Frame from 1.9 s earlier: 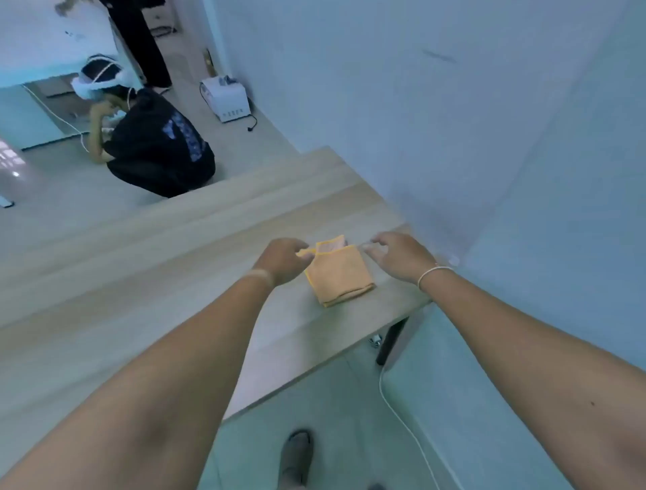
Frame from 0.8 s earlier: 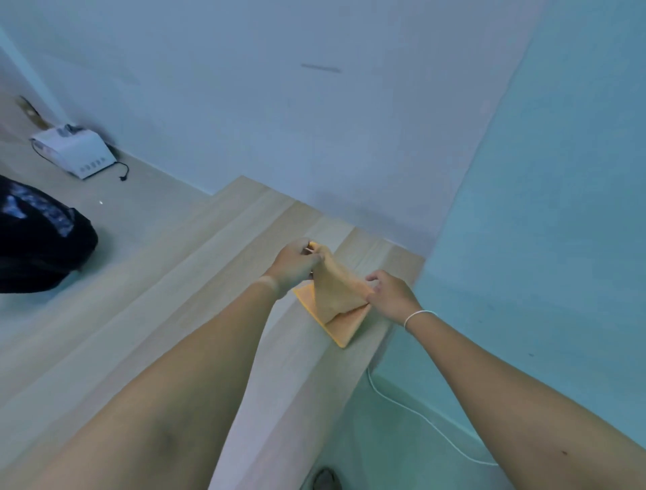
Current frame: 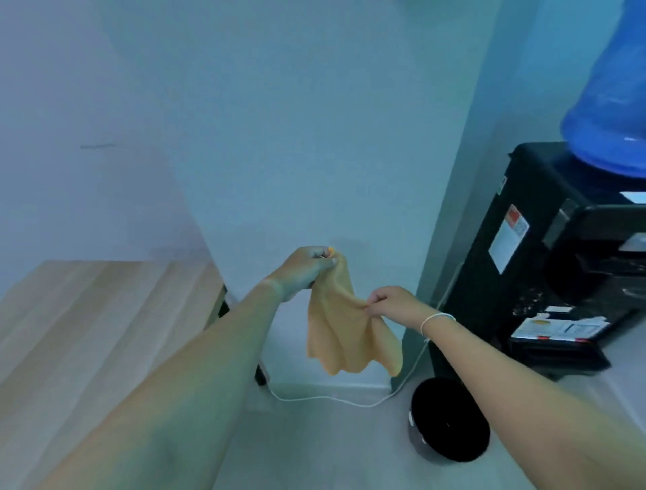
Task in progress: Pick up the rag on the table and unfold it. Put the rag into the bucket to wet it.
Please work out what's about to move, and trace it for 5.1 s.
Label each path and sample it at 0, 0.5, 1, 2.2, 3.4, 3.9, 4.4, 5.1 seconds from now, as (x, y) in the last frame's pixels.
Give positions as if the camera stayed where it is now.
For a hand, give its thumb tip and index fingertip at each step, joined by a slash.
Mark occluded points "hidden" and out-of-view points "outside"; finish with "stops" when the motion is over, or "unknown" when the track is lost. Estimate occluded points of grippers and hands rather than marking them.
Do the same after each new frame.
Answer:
orange rag: (346, 323) (434, 313) (512, 331) (495, 274) (480, 377) (481, 408) (523, 433) (492, 452)
left hand: (335, 261)/(335, 262) (455, 278)/(464, 284) (504, 291)/(503, 294) (464, 303)/(475, 300) (436, 388)/(430, 376) (445, 412)/(440, 412) (474, 417)/(480, 423) (459, 420)/(465, 422)
right hand: (366, 311)/(370, 312) (454, 323)/(453, 291) (535, 306)/(535, 307) (516, 232)/(505, 232) (535, 365)/(514, 351) (532, 393)/(525, 394) (568, 409)/(564, 410) (540, 447)/(539, 446)

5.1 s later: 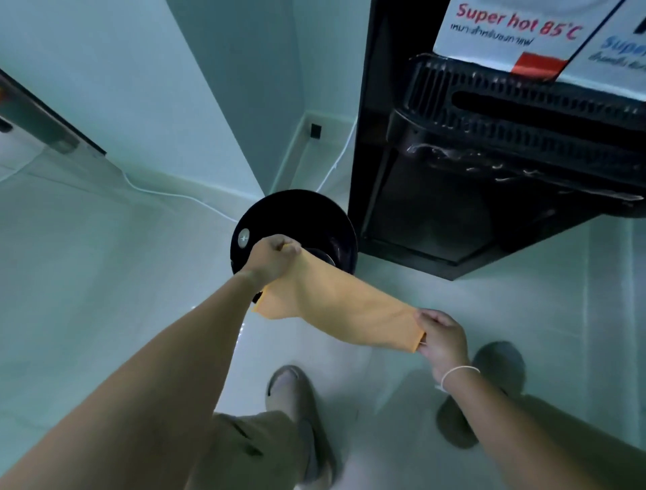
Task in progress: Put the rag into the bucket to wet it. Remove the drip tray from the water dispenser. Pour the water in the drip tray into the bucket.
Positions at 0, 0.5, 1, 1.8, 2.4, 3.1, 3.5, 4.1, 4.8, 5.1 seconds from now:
black drip tray: (525, 154) (525, 154) (525, 154) (515, 156) (521, 154) (527, 146) (545, 123) (378, 193) (274, 247) (273, 254)
black slotted drip tray grate: (530, 113) (530, 113) (530, 113) (533, 125) (541, 120) (546, 112) (574, 72) (382, 150) (270, 234) (270, 241)
left hand: (295, 245)/(300, 250) (309, 235)/(305, 228) (328, 181)/(326, 173) (407, 84)/(427, 110) (408, 96)/(431, 104) (402, 99)/(422, 98) (403, 52)/(418, 52) (227, 156)/(240, 162) (199, 256)/(213, 246) (203, 261)/(215, 249)
right hand: (416, 315)/(413, 313) (413, 300)/(412, 293) (456, 262)/(451, 253) outside/(633, 181) outside outside outside (543, 183)/(538, 191) (336, 233)/(337, 227) (331, 242)/(329, 235)

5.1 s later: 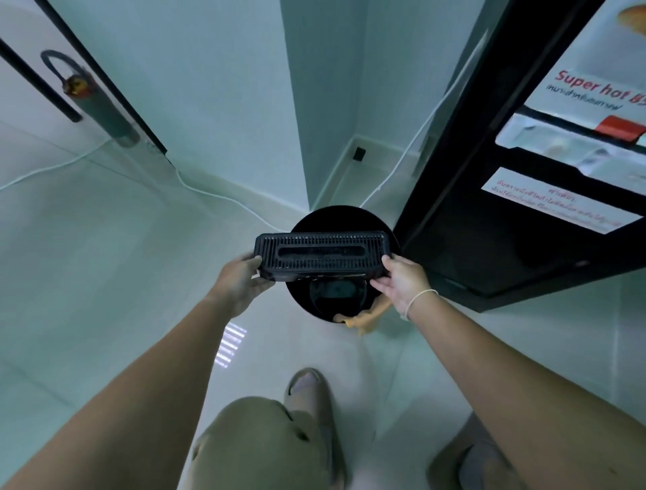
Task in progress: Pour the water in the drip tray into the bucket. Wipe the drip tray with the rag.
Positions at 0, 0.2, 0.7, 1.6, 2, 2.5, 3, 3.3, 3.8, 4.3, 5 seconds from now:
orange rag: (365, 317) (365, 317) (365, 317) (365, 317) (365, 317) (365, 317) (365, 317) (365, 317) (365, 317) (360, 321) (352, 306)
black drip tray: (322, 264) (319, 263) (319, 257) (336, 269) (339, 269) (320, 264) (318, 269) (320, 268) (324, 263) (325, 269) (313, 267)
black slotted drip tray grate: (322, 252) (319, 251) (333, 254) (350, 268) (354, 265) (362, 264) (363, 257) (358, 241) (364, 224) (379, 230) (379, 230)
left hand: (259, 262)/(270, 252) (259, 256)/(270, 248) (314, 252)/(301, 223) (337, 294)/(343, 243) (339, 294)/(343, 245) (326, 281)/(319, 239) (315, 260)/(302, 242) (318, 258)/(304, 243) (316, 245)/(301, 234) (310, 251)/(296, 249) (301, 262)/(298, 272)
right hand: (381, 260)/(378, 253) (378, 270)/(375, 261) (360, 266)/(353, 257) (342, 260)/(340, 258) (341, 261)/(351, 263) (344, 272)/(351, 263) (385, 305)/(370, 291) (391, 295)/(373, 280) (418, 258)/(392, 256) (370, 306)/(359, 293) (374, 283)/(373, 292)

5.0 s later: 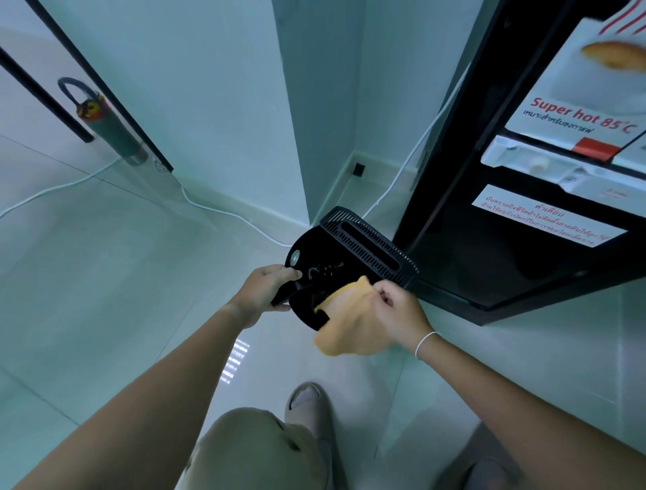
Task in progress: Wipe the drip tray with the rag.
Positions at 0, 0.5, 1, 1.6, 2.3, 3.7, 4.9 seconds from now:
orange rag: (351, 319) (309, 284) (333, 267) (337, 257) (354, 290) (365, 266) (310, 266)
black drip tray: (311, 281) (292, 271) (286, 271) (287, 267) (281, 267) (291, 263) (293, 261)
left hand: (299, 275)/(296, 285) (289, 250)/(299, 264) (264, 247)/(273, 264) (249, 246)/(257, 260) (214, 241)/(227, 250) (243, 247)/(256, 258) (260, 230)/(297, 251)
right hand: (372, 297)/(370, 305) (314, 266)/(307, 260) (335, 275)/(332, 249) (331, 255)/(321, 243) (369, 264)/(360, 261) (374, 234)/(369, 228) (320, 251)/(309, 237)

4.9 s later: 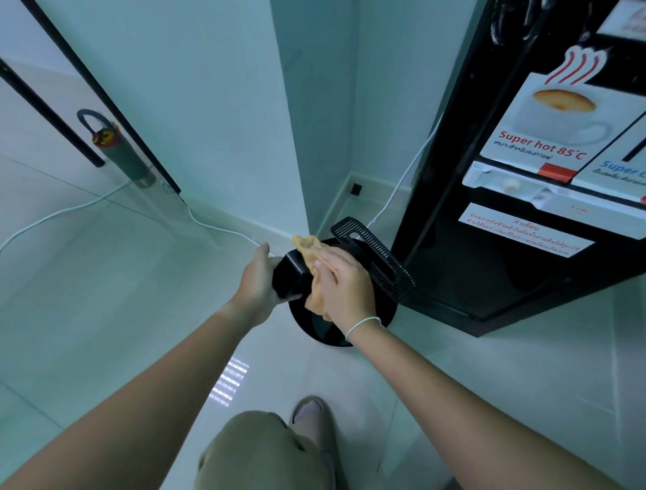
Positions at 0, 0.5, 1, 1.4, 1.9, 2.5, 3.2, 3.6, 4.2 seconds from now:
orange rag: (315, 275) (340, 324) (345, 318) (370, 320) (376, 347) (346, 289) (330, 273) (332, 268) (340, 317)
black drip tray: (297, 274) (300, 263) (289, 272) (291, 276) (302, 272) (299, 279) (318, 298) (313, 291) (293, 255)
left hand: (267, 246)/(300, 265) (245, 242)/(285, 261) (234, 251)/(270, 269) (242, 253)/(276, 270) (262, 254)/(283, 267) (295, 276)/(283, 242) (293, 209)/(321, 217) (295, 199)/(319, 206) (272, 168)/(290, 176)
right hand: (322, 264)/(312, 252) (345, 298)/(332, 295) (351, 299)/(353, 296) (371, 318)/(371, 311) (380, 360)/(376, 353) (349, 289)/(339, 278) (322, 250)/(330, 253) (335, 245)/(346, 253) (340, 308)/(329, 307)

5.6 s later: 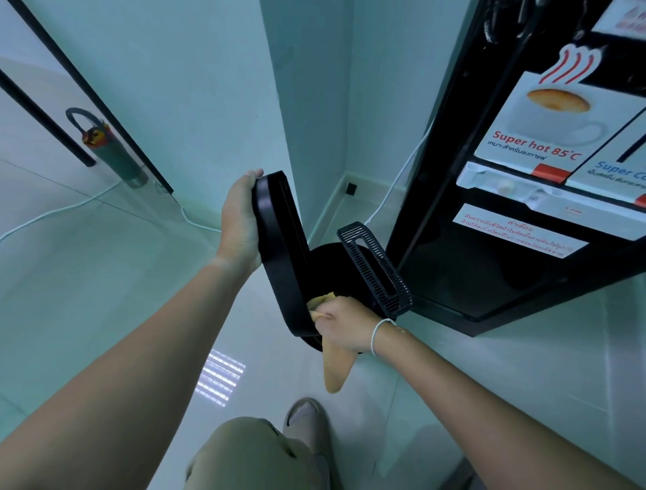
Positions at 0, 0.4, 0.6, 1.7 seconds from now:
orange rag: (336, 349) (326, 354) (320, 306) (334, 262)
black drip tray: (286, 256) (298, 271) (302, 286) (303, 277)
left hand: (266, 172)/(278, 184) (282, 190)/(293, 188) (302, 220)/(313, 214) (279, 189)/(301, 193)
right hand: (320, 318)/(335, 327) (321, 311)/(326, 316) (320, 264)/(313, 265) (345, 269)/(327, 261)

